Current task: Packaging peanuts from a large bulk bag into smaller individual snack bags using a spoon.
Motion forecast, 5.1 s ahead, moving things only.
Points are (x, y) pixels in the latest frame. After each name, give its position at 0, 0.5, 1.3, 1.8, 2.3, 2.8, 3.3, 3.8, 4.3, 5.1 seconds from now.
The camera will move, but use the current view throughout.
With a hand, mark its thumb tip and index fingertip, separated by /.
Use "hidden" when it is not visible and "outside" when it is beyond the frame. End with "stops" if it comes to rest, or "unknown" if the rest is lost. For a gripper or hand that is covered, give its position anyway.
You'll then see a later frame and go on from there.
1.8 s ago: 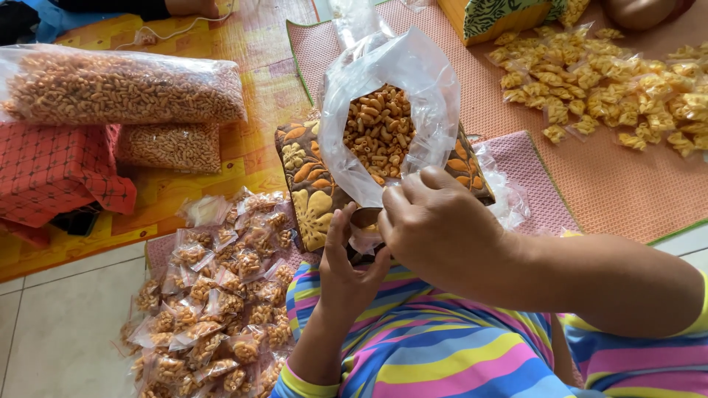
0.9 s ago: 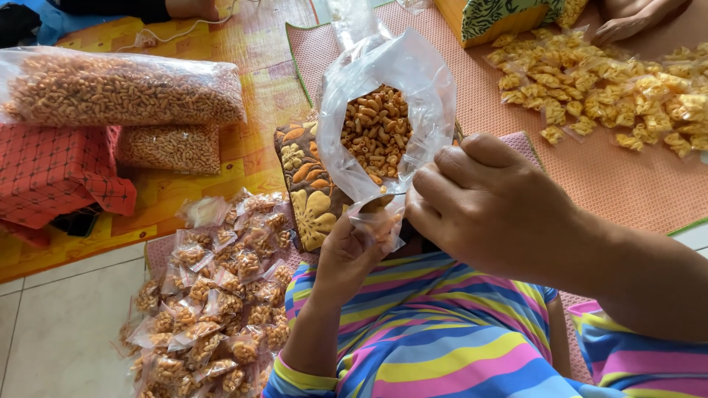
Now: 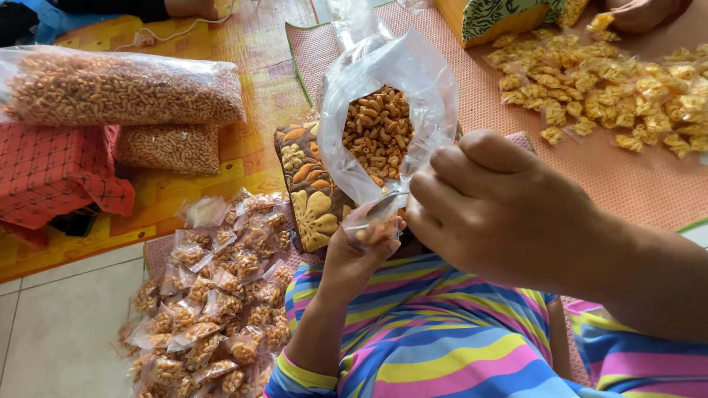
metal spoon: (396, 199) (387, 198) (393, 166) (396, 153) (395, 164) (399, 161) (398, 209) (388, 214) (388, 218) (380, 209)
small clear snack bag: (372, 226) (363, 225) (353, 229) (353, 235) (359, 234) (359, 234) (365, 232) (366, 236) (373, 244) (380, 240)
left hand: (394, 248)/(386, 213) (384, 241)/(373, 206) (377, 244)/(352, 199) (391, 255)/(358, 206) (390, 257)/(364, 208) (387, 249)/(364, 208) (390, 242)/(365, 208) (391, 260)/(380, 216) (386, 264)/(386, 225) (393, 260)/(386, 236)
right hand: (432, 192)/(438, 201) (424, 191)/(426, 196) (399, 152)/(403, 155) (411, 149)/(416, 155) (413, 168)/(413, 165) (428, 161)/(426, 163) (437, 201)/(440, 205) (418, 222)/(417, 214) (417, 220)/(416, 214) (399, 222)/(406, 218)

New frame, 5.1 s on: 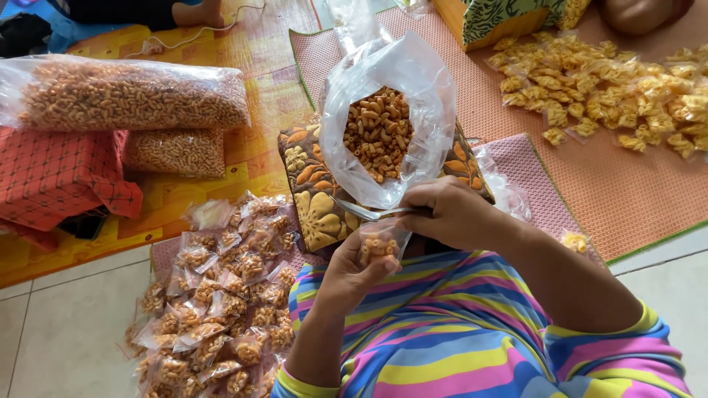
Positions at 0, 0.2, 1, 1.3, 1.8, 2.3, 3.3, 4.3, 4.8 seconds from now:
metal spoon: (382, 212) (374, 242) (390, 242) (378, 248) (403, 152) (391, 169) (386, 206) (381, 216) (369, 237)
small clear snack bag: (382, 243) (385, 253) (367, 239) (370, 244) (364, 240) (364, 239) (367, 231) (385, 231) (383, 244)
left hand: (395, 263)/(388, 239) (407, 268)/(400, 247) (393, 263)/(387, 247) (400, 262)/(384, 251) (359, 258)/(371, 219) (369, 259)/(358, 213) (390, 243)/(360, 209) (392, 248)/(379, 227) (386, 247)/(385, 233)
right hand: (400, 225)/(408, 221) (400, 233)/(405, 227) (402, 229)/(394, 220) (396, 233)/(388, 232) (433, 158)/(431, 150) (415, 171)/(415, 172) (422, 199)/(425, 208) (403, 218)/(405, 212) (396, 224)/(398, 223)

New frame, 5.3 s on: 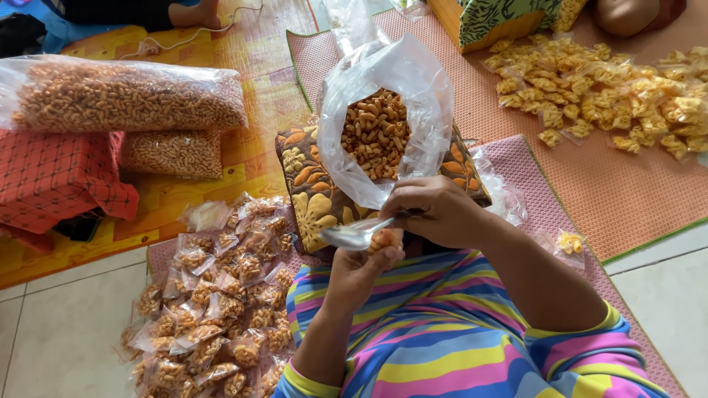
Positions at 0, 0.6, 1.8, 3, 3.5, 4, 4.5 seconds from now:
metal spoon: (367, 230) (382, 236) (402, 237) (427, 244) (426, 253) (427, 245) (549, 149)
small clear snack bag: (379, 238) (379, 243) (381, 250) (388, 245) (392, 249) (393, 250) (275, 242)
left hand: (395, 251)/(394, 245) (384, 248)/(386, 230) (369, 236)/(363, 242) (376, 237)/(374, 245) (395, 242)/(391, 236) (389, 244)/(391, 246) (256, 259)/(263, 252)
right hand: (388, 223)/(388, 221) (402, 228)/(397, 226) (405, 236)/(405, 232) (393, 232)/(398, 237) (392, 239)/(401, 241) (398, 243)/(406, 245) (531, 161)/(517, 168)

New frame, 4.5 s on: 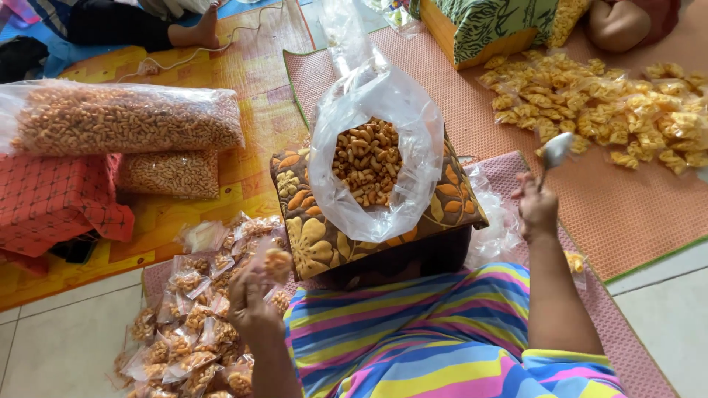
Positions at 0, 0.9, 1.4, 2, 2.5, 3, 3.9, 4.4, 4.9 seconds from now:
metal spoon: (548, 164) (475, 233) (548, 184) (455, 225) (407, 247) (448, 203) (401, 275) (388, 280) (386, 128)
small clear snack bag: hidden hidden (522, 222) (416, 261) (398, 268) (396, 248) (386, 254) (390, 264) (362, 265)
left hand: (254, 279)/(261, 272) (264, 298)/(261, 290) (263, 284)/(253, 275) (408, 258)/(377, 219) (396, 264)/(386, 221) (373, 276)/(347, 232) (386, 266)/(374, 255) (405, 282)/(398, 258) (388, 274)/(374, 279)
right hand: (530, 176)/(516, 183) (487, 245)/(483, 240) (528, 209)/(527, 205) (439, 248)/(435, 233) (419, 249)/(407, 245) (429, 238)/(428, 237) (398, 270)/(397, 253) (399, 259)/(398, 240) (404, 152)/(403, 142)

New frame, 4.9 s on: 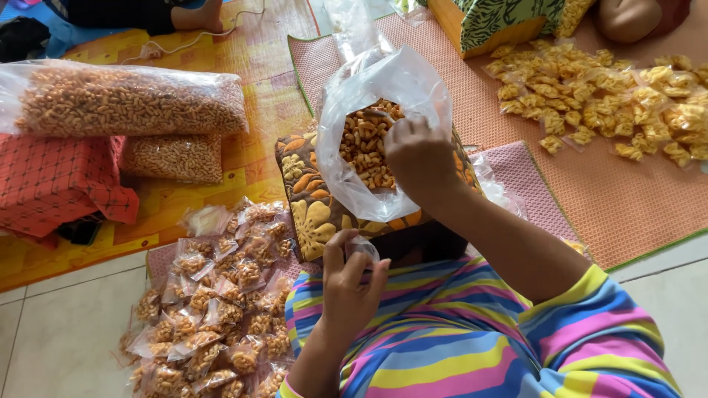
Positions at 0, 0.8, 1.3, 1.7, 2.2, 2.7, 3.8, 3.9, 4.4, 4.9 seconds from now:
metal spoon: (387, 117) (384, 175) (384, 151) (371, 169) (378, 180) hidden (425, 201) (426, 215) (394, 233) (395, 153)
small clear snack bag: (362, 254) (362, 253) (363, 254) (363, 253) (362, 253) (362, 251) (366, 246) (367, 246) (382, 251) (367, 250)
left hand: (387, 264)/(373, 268) (380, 266)/(371, 267) (384, 264)/(357, 241) (384, 262)/(355, 233) (383, 261)/(354, 232) (383, 260)/(355, 230) (388, 254)/(350, 215) (387, 256)/(354, 216) (400, 258)/(372, 215) (389, 253)/(344, 215)
right hand: (406, 141)/(404, 131) (399, 167)/(404, 167) (398, 157)/(404, 156) (398, 172)/(401, 172) (400, 180)/(404, 180) (390, 189)/(393, 185) (455, 194)/(458, 193) (459, 202)/(460, 200) (414, 222)/(429, 225) (410, 152)/(415, 157)

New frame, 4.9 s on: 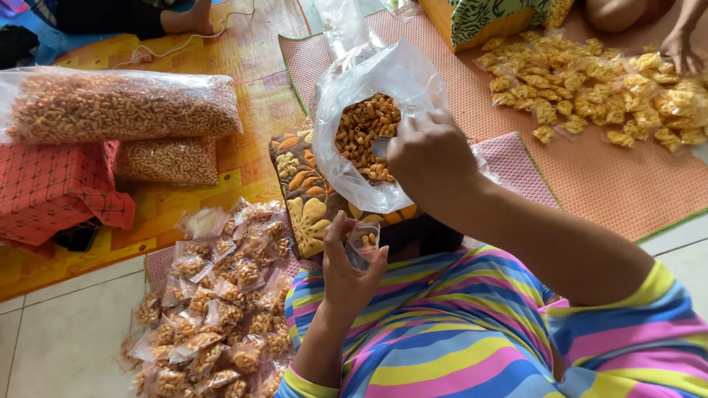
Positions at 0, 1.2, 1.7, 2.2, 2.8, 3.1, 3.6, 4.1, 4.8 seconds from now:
metal spoon: (389, 146) (397, 166) (396, 218) (382, 224) hidden hidden hidden (379, 147) (383, 154)
left hand: (387, 246)/(341, 210) (385, 240)/(336, 205) (390, 241)/(350, 206) (383, 241)/(345, 209) (385, 239)/(345, 206) (387, 241)/(349, 204) (389, 241)/(360, 203) (390, 243)/(361, 205) (390, 243)/(354, 207)
right hand: (405, 145)/(410, 149) (425, 165)/(429, 167) (420, 207)/(425, 208) (413, 236)/(408, 218) (376, 125)/(380, 120) (384, 152)/(382, 152) (372, 144)/(374, 143) (400, 152)/(407, 158) (399, 163)/(395, 159)

